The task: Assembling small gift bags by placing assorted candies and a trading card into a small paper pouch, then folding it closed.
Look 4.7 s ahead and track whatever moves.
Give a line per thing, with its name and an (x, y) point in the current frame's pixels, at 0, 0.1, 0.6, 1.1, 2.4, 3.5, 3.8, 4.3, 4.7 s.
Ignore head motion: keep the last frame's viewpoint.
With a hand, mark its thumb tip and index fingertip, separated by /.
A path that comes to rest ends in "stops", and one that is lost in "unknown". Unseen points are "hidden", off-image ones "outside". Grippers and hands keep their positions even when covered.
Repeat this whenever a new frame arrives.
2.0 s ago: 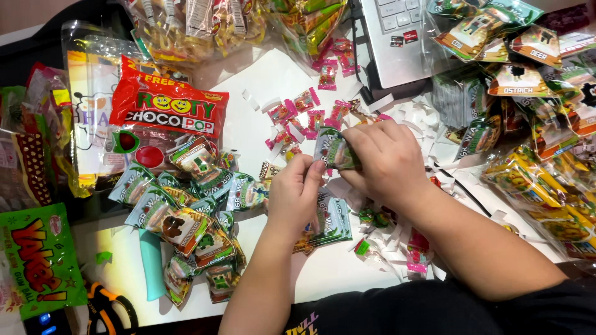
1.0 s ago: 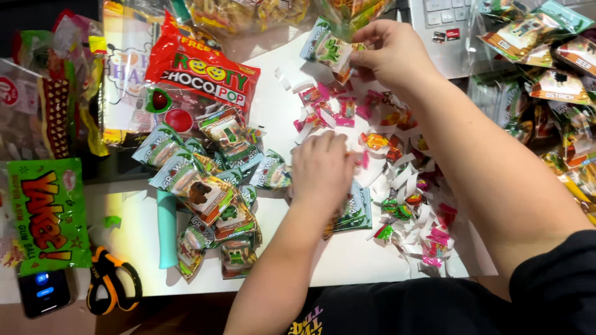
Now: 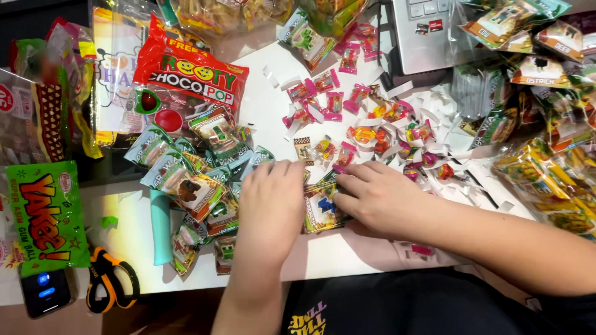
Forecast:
paper pouch with teal and yellow creature picture: (267, 167) (280, 172) (302, 146) (311, 35) (291, 57) stops
paper pouch with dark blue animal picture: (328, 205) (333, 205) (367, 152) (363, 158) (369, 137) (384, 159) (385, 161) (390, 156) (391, 145)
left hand: (292, 192)/(299, 165) (280, 196)/(289, 170) (290, 161)/(290, 137) (291, 57)/(289, 8) (360, 150)/(355, 102) (384, 160)/(390, 117) (383, 156)/(393, 120) (374, 156)/(392, 120) (368, 136)/(388, 116)
right hand: (345, 215)/(339, 195) (354, 224)/(345, 196) (380, 181)/(377, 151) (376, 186)/(381, 156) (407, 148)/(399, 130) (399, 164)/(389, 155) (398, 168)/(387, 155) (401, 157)/(397, 139) (402, 148)/(400, 145)

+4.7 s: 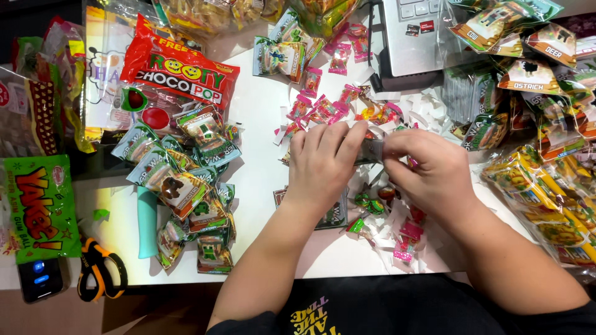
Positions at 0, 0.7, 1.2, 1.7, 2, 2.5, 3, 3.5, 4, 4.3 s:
paper pouch with dark blue animal picture: (369, 151) (361, 145) (316, 110) (319, 109) (315, 111) (313, 129) (321, 127) (321, 110) (326, 118) (330, 143)
orange wrapped candy: hidden hidden hidden hidden hidden hidden hidden (361, 132) (372, 149) (364, 138)
left hand: (347, 141)/(366, 121) (344, 137)/(356, 113) (331, 122)/(287, 87) (313, 136)/(288, 89) (328, 132)/(292, 91) (322, 133)/(292, 91) (328, 133)/(291, 95) (324, 140)/(294, 91) (333, 146)/(311, 96) (343, 154)/(322, 120)
right hand: (384, 154)/(380, 151) (361, 167)/(352, 147) (316, 124)/(328, 133) (340, 136)/(347, 135) (333, 144)/(338, 133) (345, 137)/(345, 134) (364, 129)/(357, 124) (352, 143)/(347, 114) (358, 141)/(348, 126) (367, 134)/(387, 124)

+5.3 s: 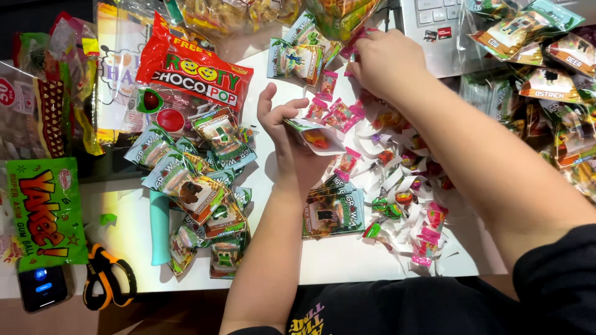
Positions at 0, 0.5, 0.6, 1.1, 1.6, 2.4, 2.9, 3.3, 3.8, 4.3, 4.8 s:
paper pouch with dark blue animal picture: (314, 136) (311, 136) (313, 135) (306, 130) (276, 139) (304, 135) (312, 132) (323, 130) (338, 139) (344, 146) (351, 149)
orange wrapped candy: (316, 139) (311, 139) (313, 139) (298, 139) (282, 140) (305, 143) hidden hidden hidden hidden hidden
pink wrapped candy: (353, 63) (365, 71) (366, 102) (314, 123) (275, 138) (304, 131) (305, 138) (320, 133) hidden hidden hidden
cream candy with checkered wrapper edges: hidden hidden hidden hidden hidden hidden hidden (382, 129) (354, 146) (331, 142) (312, 139)
left hand: (327, 131)/(298, 119) (334, 127)/(295, 119) (336, 128)/(297, 117) (331, 123)/(303, 111) (291, 118)/(235, 118) (328, 123)/(282, 101) (326, 129)/(316, 96) (337, 120)/(321, 102) (356, 139)/(344, 116) (365, 148)/(352, 120) (369, 151)/(356, 123)
right hand: (357, 61)/(370, 58) (356, 79)/(368, 68) (363, 106)/(374, 90) (308, 143)/(311, 132) (312, 109)/(305, 105) (319, 162)/(321, 151) (343, 138)/(337, 131) (386, 139)/(400, 111) (368, 152)/(356, 149) (383, 148)/(358, 144) (375, 169)/(368, 155)

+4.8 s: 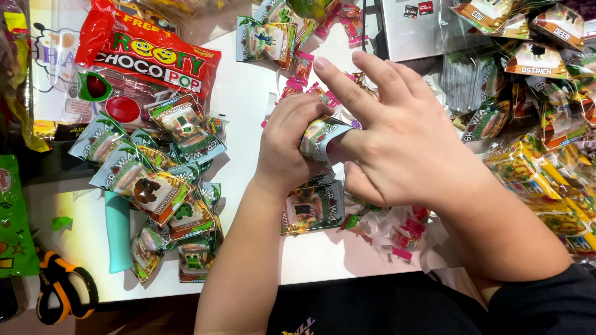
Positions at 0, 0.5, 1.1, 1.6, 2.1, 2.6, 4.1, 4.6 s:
paper pouch with dark blue animal picture: (325, 140) (266, 129) (273, 119) (301, 114) (313, 124) (312, 117) (327, 137) (335, 138)
cream candy with checkered wrapper edges: (278, 130) (262, 127) hidden hidden hidden hidden hidden hidden
yellow candy in clear wrapper: (331, 135) (331, 135) (345, 113) (357, 94) (335, 107) (316, 119) hidden hidden
left hand: (344, 143)/(330, 112) (291, 123)/(254, 97) (294, 101)/(246, 101) (320, 109)/(276, 100) (335, 124)/(296, 102) (338, 126)/(293, 101) (329, 123)/(312, 115) (335, 135)/(325, 117)
right hand: (351, 163)/(344, 147) (352, 95)/(341, 88) (335, 140)/(323, 134) (350, 109)/(359, 67) (330, 121)/(335, 108) (335, 128)/(320, 109) (337, 132)/(356, 137) (339, 139)/(358, 146)

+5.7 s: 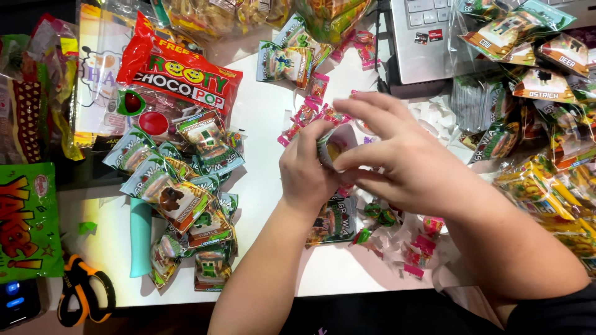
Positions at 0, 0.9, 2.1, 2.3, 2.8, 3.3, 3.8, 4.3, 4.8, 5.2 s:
paper pouch with dark blue animal picture: (336, 147) (341, 158) (335, 144) (338, 146) (336, 145) (351, 192) (360, 176) (364, 165) (368, 153) (364, 157)
yellow candy in clear wrapper: (334, 152) (340, 164) hidden hidden (334, 149) hidden hidden hidden hidden hidden
left hand: (353, 149)/(326, 128) (367, 169)/(335, 118) (354, 154)/(321, 131) (358, 161)/(325, 132) (339, 170)/(353, 132) (348, 201)/(386, 180) (338, 176)/(380, 166) (338, 175)/(368, 138) (340, 170)/(368, 159) (346, 183)/(375, 158)
right hand: (346, 177)/(338, 166) (351, 148)/(342, 147) (360, 143)/(360, 128) (356, 142)/(356, 143) (394, 125)/(385, 99) (368, 223)/(350, 192) (376, 188)/(358, 176) (369, 187)/(377, 173) (375, 174)/(373, 176) (378, 179)/(375, 181)

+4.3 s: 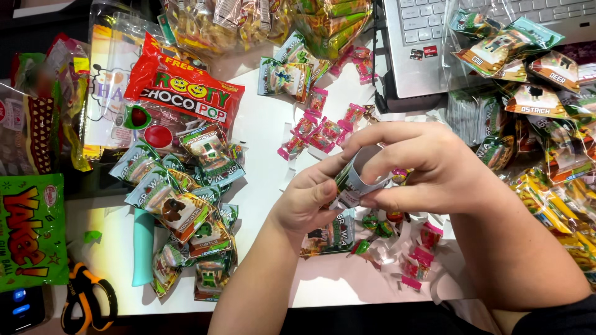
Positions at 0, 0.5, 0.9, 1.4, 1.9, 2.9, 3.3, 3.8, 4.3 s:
paper pouch with dark blue animal picture: (359, 177) (363, 166) (358, 170) (350, 183) (350, 172) (345, 181) (331, 151) (332, 145) (333, 147)
left hand: (334, 186)/(363, 150) (336, 182)/(364, 170) (341, 194)/(370, 170) (332, 155)/(346, 167) (327, 151)/(332, 181) (315, 202)/(362, 186) (337, 162)/(325, 122) (332, 153)/(329, 131) (328, 149)/(330, 134)
right hand: (362, 199)/(369, 186) (368, 186)/(366, 188) (370, 192)/(368, 193) (363, 205)/(384, 198) (351, 192)/(386, 171) (354, 207)/(330, 151) (330, 165)/(326, 125) (335, 159)/(329, 135) (339, 152)/(336, 136)

